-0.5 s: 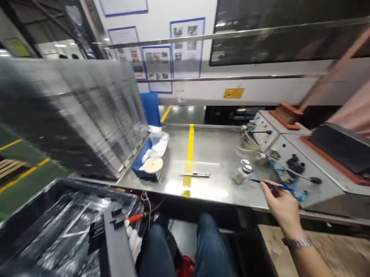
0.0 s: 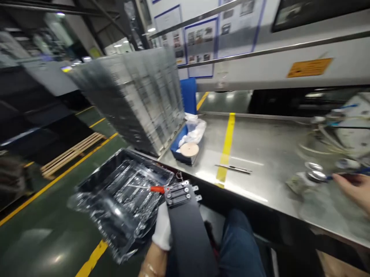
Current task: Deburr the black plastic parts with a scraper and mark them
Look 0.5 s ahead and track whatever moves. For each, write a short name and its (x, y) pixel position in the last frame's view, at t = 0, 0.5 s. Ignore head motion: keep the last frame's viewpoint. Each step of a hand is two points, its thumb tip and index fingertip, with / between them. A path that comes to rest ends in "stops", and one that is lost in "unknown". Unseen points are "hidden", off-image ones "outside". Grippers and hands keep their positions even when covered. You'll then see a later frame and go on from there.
black plastic part with metal inserts: (188, 229) (195, 246)
left hand: (188, 205)/(184, 205) (204, 218)/(205, 218)

